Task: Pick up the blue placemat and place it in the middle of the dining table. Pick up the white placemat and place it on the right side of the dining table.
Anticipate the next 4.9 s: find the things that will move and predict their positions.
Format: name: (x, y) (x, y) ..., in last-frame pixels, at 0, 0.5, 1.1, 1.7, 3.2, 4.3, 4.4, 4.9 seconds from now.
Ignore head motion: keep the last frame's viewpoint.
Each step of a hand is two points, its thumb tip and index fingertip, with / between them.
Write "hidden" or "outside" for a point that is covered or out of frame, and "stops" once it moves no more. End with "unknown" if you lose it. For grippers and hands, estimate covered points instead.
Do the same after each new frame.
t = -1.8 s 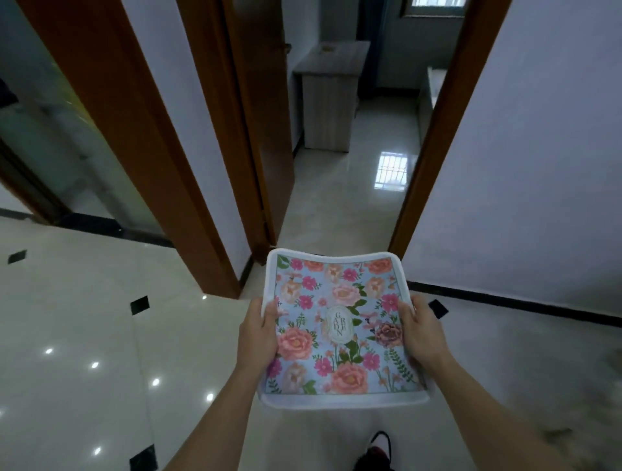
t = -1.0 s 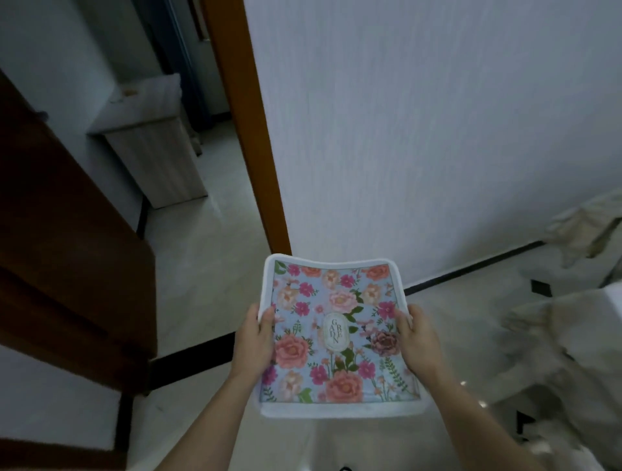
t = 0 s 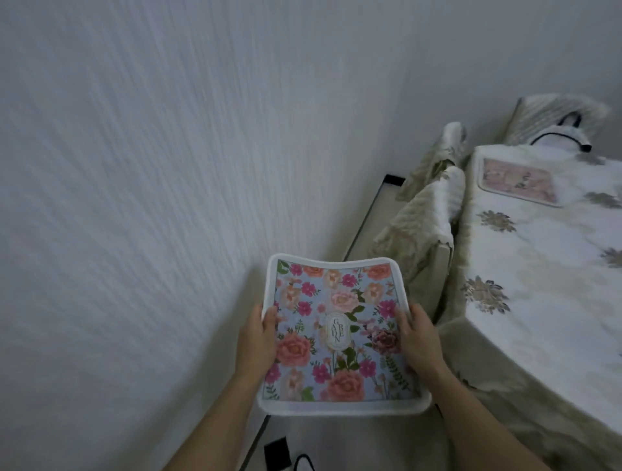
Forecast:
blue floral placemat: (337, 330) (369, 260) (416, 176) (526, 181) (532, 238) stops
left hand: (272, 308)/(279, 316) (318, 235)/(321, 244) (379, 155)/(380, 163) (505, 153)/(501, 160) (532, 220)/(533, 219) (546, 221)/(575, 226) (552, 216)/(581, 224) (567, 222)/(599, 234)
right hand: (397, 310)/(396, 320) (423, 256)/(424, 264) (459, 178)/(458, 184) (570, 207)/(564, 215) (540, 270)/(544, 283) (547, 230)/(578, 244) (559, 225)/(588, 238) (569, 226)/(596, 243)

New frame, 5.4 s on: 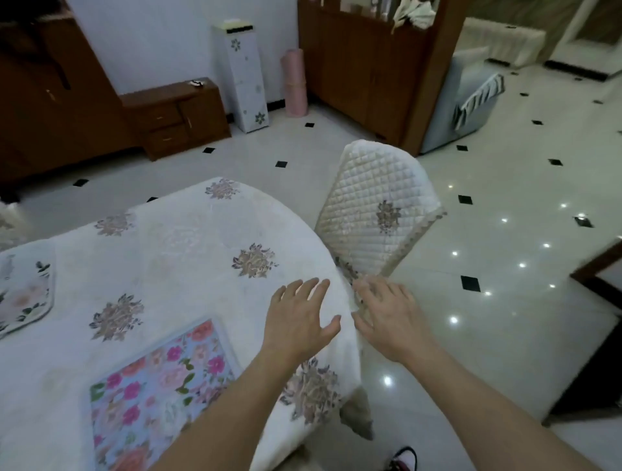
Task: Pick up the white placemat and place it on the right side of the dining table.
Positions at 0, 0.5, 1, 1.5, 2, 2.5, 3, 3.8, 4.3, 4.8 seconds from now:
left hand: (338, 317)/(324, 285) (487, 258)/(468, 230) (544, 218)/(522, 197) (535, 160)/(524, 145) (506, 126)/(495, 115) (459, 90)/(443, 88) (406, 85)/(389, 83) (301, 76)/(286, 76) (250, 79)/(235, 82) (190, 78)/(175, 83)
right hand: (357, 313)/(360, 289) (508, 260)/(506, 242) (550, 221)/(551, 203) (549, 162)/(547, 157) (516, 122)/(512, 119) (463, 93)/(458, 87) (408, 86)/(400, 82) (303, 75)/(296, 72) (250, 74)/(241, 75) (187, 72)/(177, 75)

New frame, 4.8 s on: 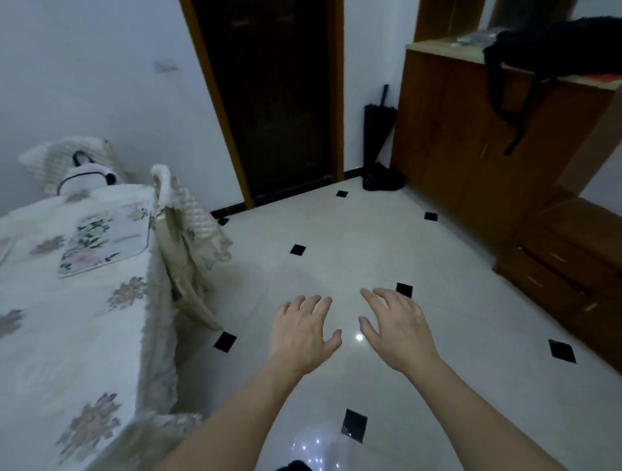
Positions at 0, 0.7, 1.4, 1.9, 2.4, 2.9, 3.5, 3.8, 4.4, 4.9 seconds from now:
white placemat with 'Beautiful' text: (107, 241) (107, 241) (107, 241) (107, 241) (107, 241) (107, 241) (107, 241) (107, 237) (103, 226) (101, 237)
left hand: (340, 330)/(325, 301) (266, 211)/(257, 203) (245, 159)/(238, 154) (209, 140)/(198, 140) (143, 162)/(128, 168) (101, 206)/(86, 218) (103, 244)/(94, 260) (103, 246)/(92, 263) (86, 247)/(91, 249) (100, 254)/(106, 257)
right hand: (365, 319)/(367, 297) (284, 209)/(286, 201) (260, 161)/(261, 156) (221, 136)/(217, 132) (156, 152)/(146, 149) (118, 182)/(104, 180) (113, 211)/(104, 210) (112, 219)/(111, 216) (92, 213)/(89, 215) (71, 230)/(75, 232)

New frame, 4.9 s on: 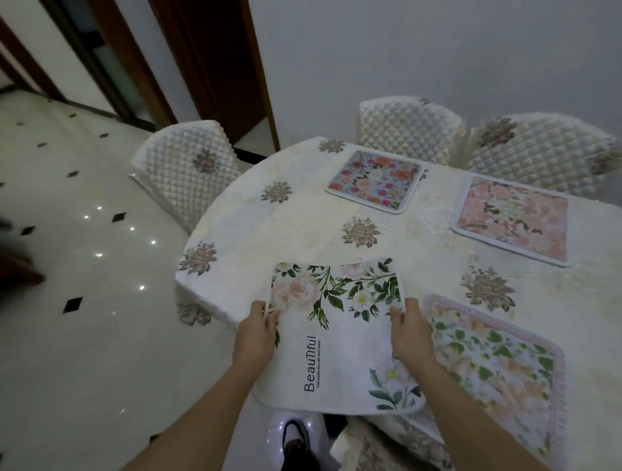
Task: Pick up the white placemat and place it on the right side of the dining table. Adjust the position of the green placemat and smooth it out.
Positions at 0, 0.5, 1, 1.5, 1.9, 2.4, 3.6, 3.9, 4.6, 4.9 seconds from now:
white placemat with 'Beautiful' text: (336, 332) (315, 290) (310, 276) (304, 283) stops
left hand: (274, 311)/(270, 316) (272, 266)/(268, 268) (277, 248)/(276, 252) (269, 254)/(268, 258) (266, 256)/(264, 259) (287, 265)/(294, 248) (325, 269)/(336, 250) (356, 312)/(375, 292) (447, 393)/(466, 363) (471, 396)/(466, 361)
right hand: (394, 306)/(395, 311) (366, 279)/(367, 285) (354, 279)/(356, 286) (347, 289)/(349, 298) (345, 292)/(347, 301) (326, 283)/(340, 275) (346, 272)/(373, 272) (376, 333)/(408, 337) (489, 442)/(529, 441) (545, 456)/(571, 443)

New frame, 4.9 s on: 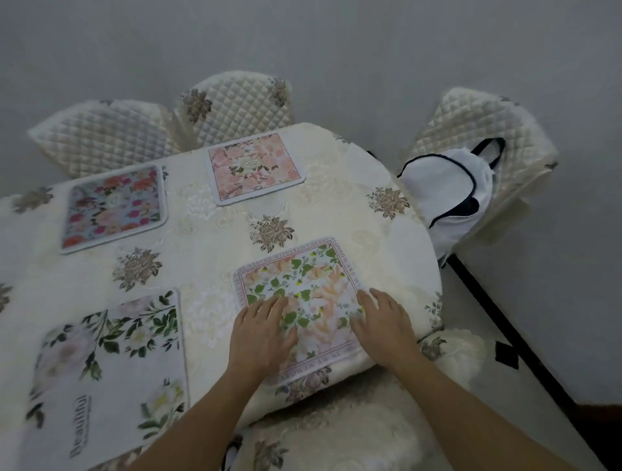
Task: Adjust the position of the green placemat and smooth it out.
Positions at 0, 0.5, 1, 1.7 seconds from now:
left hand: (296, 327)/(282, 303) (261, 322)/(235, 319) (243, 318)/(239, 320) (252, 323)/(243, 314)
right hand: (353, 318)/(361, 294) (361, 288)/(368, 276) (353, 274)/(359, 283) (355, 282)/(357, 271)

